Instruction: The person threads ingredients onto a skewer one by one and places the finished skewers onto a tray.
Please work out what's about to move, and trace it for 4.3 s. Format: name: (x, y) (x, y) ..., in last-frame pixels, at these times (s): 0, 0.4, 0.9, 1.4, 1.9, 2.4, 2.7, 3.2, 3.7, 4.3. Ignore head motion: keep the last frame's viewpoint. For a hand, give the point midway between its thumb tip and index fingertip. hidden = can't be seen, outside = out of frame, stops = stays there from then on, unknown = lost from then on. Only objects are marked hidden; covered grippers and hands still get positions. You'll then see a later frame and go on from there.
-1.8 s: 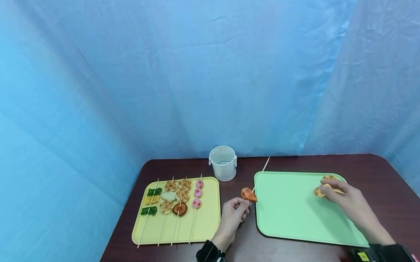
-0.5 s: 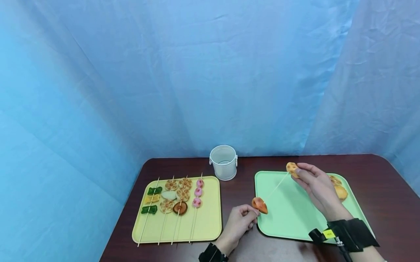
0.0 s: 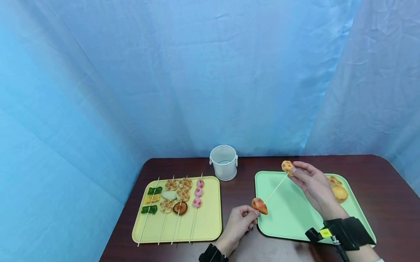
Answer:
wooden skewer: (272, 192) (272, 192) (271, 193) (270, 191) (270, 191) (270, 190) (269, 189) (266, 188) (263, 187) (261, 187)
orange-brown chicken piece: (260, 205) (259, 206) (259, 205) (260, 203) (260, 202) (260, 201) (260, 201) (256, 201) (253, 200) (251, 200)
small pale lotus root slice: (288, 167) (287, 169) (285, 169) (281, 175) (272, 185) (268, 189) (266, 191) (264, 195) (260, 195) (259, 194)
left hand: (260, 214) (260, 215) (260, 214) (260, 212) (261, 212) (261, 211) (261, 210) (258, 208) (255, 208) (253, 208)
right hand: (293, 165) (292, 166) (290, 167) (286, 170) (275, 179) (272, 184) (270, 185) (283, 180) (318, 175) (341, 177)

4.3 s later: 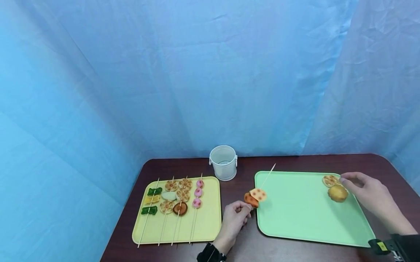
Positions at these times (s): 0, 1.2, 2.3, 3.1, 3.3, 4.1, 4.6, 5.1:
wooden skewer: (261, 187) (260, 189) (261, 189) (264, 190) (265, 191) (273, 194) stops
orange-brown chicken piece: (251, 200) (250, 201) (251, 202) (253, 203) (254, 205) (259, 208) stops
small pale lotus root slice: (259, 194) (257, 195) (258, 197) (261, 198) (262, 199) (267, 203) stops
round yellow food piece: (337, 193) (337, 194) (326, 188) (301, 181) (297, 177) (296, 170) (293, 170) (287, 174)
left hand: (253, 208) (252, 209) (253, 209) (255, 210) (256, 212) (260, 215) stops
right hand: (340, 177) (336, 189) (320, 185) (302, 174) (300, 171) (300, 165) (297, 164) (290, 167)

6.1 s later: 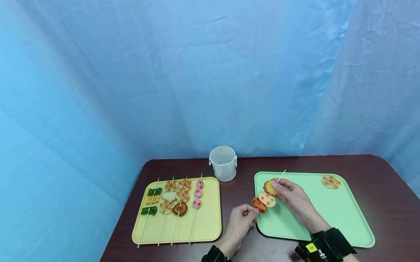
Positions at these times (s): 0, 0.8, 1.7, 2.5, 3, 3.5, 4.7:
wooden skewer: (270, 192) (270, 191) (264, 188) (261, 187) (261, 187) (262, 187) (265, 189)
orange-brown chicken piece: (259, 205) (258, 205) (253, 201) (251, 201) (251, 201) (252, 201) (255, 203)
small pale lotus root slice: (267, 199) (266, 199) (260, 195) (258, 195) (258, 195) (259, 195) (262, 197)
round yellow food piece: (272, 188) (272, 187) (266, 183) (264, 182) (263, 183) (264, 183) (268, 185)
large lotus root slice with open holes: (331, 182) (331, 182) (331, 182) (329, 181) (330, 180) (329, 181) (310, 168)
left hand: (260, 213) (259, 211) (254, 208) (252, 208) (252, 207) (253, 208) (256, 209)
right hand: (273, 181) (279, 178) (319, 167) (327, 175) (329, 180) (328, 178) (311, 163)

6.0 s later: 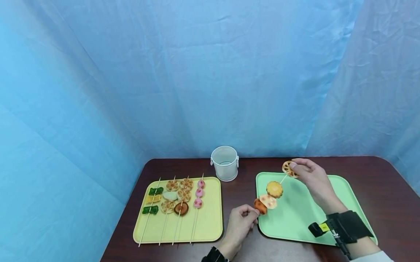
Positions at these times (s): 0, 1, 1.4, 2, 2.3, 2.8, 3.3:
wooden skewer: (272, 194) (272, 190) (271, 189) (259, 183) (240, 180) (220, 186) (210, 190)
orange-brown chicken piece: (261, 207) (259, 203) (259, 205) (248, 200) (233, 198) (216, 206) (207, 210)
small pale lotus root slice: (268, 201) (267, 198) (266, 199) (254, 193) (237, 190) (218, 195) (208, 200)
round yellow food piece: (274, 189) (274, 187) (273, 187) (260, 181) (241, 177) (221, 184) (210, 187)
large lotus root slice with open holes: (291, 169) (284, 176) (281, 176) (268, 168) (246, 164) (224, 170) (211, 174)
left hand: (261, 213) (258, 208) (257, 210) (246, 205) (233, 205) (217, 212) (209, 217)
right hand: (292, 162) (286, 170) (283, 171) (284, 168) (291, 170) (296, 170) (296, 170)

